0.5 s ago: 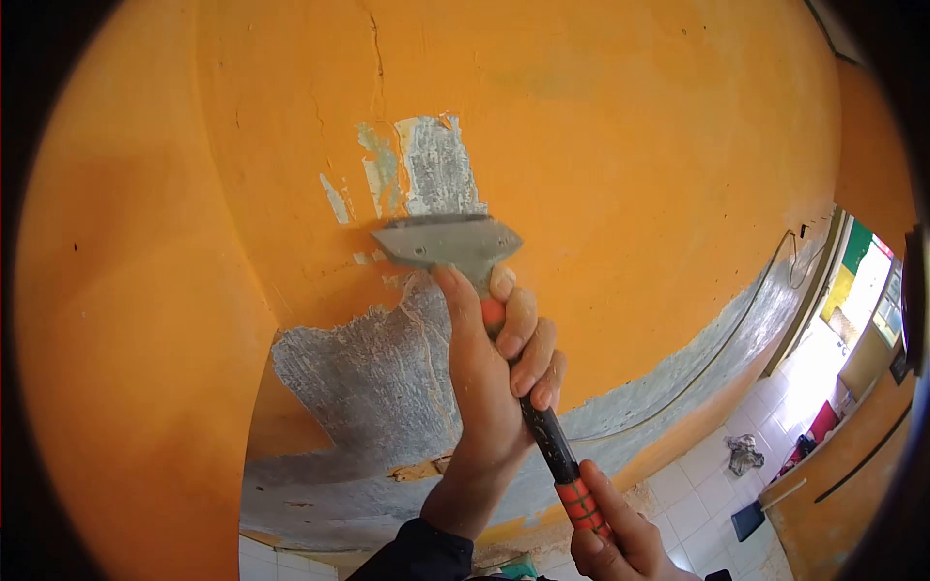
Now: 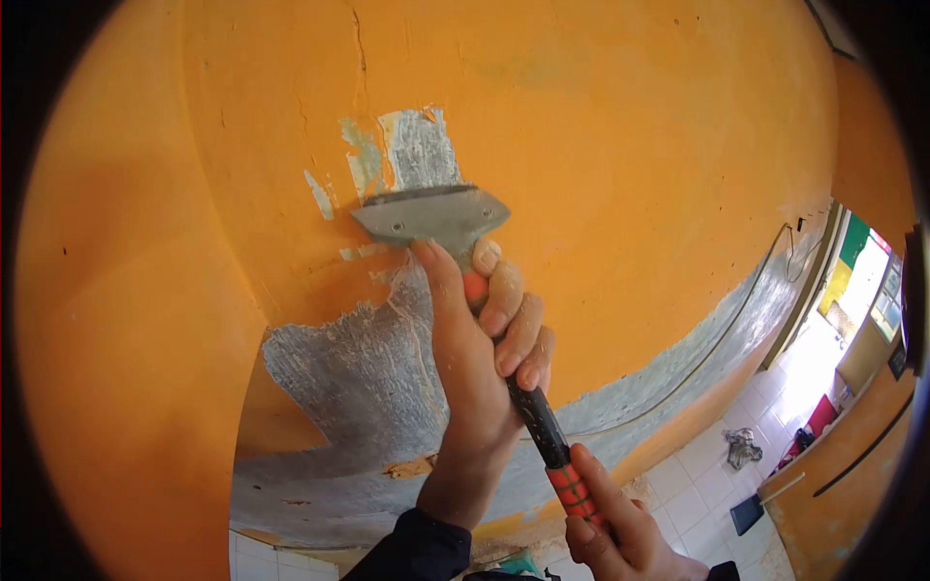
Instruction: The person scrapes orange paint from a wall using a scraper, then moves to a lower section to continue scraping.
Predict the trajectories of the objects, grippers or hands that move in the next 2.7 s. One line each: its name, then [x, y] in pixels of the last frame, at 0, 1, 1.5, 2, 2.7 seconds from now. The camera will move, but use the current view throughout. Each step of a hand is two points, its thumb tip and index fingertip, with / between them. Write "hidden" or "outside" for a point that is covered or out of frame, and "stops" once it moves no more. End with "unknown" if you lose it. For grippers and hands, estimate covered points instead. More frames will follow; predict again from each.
metal scraper with black and orange handle: [480, 296] [467, 265] [462, 254] [450, 254] [446, 242]
left hand: [410, 257]/[490, 277] [397, 215]/[477, 235] [388, 199]/[469, 214] [374, 188]/[461, 203] [367, 171]/[456, 187]
right hand: [581, 532]/[582, 453] [587, 521]/[582, 430] [591, 513]/[588, 417] [589, 524]/[587, 419] [600, 531]/[588, 418]

